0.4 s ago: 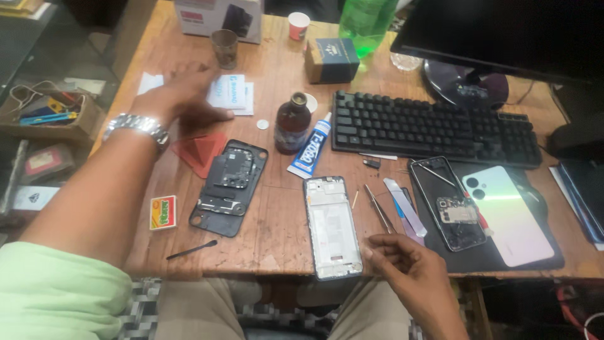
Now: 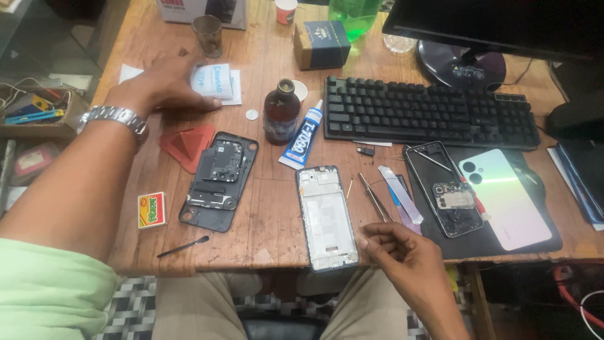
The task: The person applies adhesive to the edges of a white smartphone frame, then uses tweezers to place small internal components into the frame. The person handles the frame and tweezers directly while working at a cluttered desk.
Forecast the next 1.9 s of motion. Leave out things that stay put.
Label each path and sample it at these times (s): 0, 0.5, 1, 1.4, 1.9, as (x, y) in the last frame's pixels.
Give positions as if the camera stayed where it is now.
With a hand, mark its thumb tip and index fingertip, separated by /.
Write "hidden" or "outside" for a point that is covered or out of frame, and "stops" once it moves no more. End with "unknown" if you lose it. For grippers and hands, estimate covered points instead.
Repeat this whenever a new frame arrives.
white screen packet with blue lettering: (204, 81) (204, 68) (223, 156) (298, 219) (305, 228)
left hand: (215, 108)/(207, 59) (219, 96)/(208, 46) (235, 195)/(230, 127) (300, 256)/(305, 190) (304, 269)/(316, 198)
right hand: (364, 245)/(365, 233) (363, 245)/(364, 233) (368, 237)/(366, 219) (344, 219)/(339, 206) (342, 232)/(345, 221)

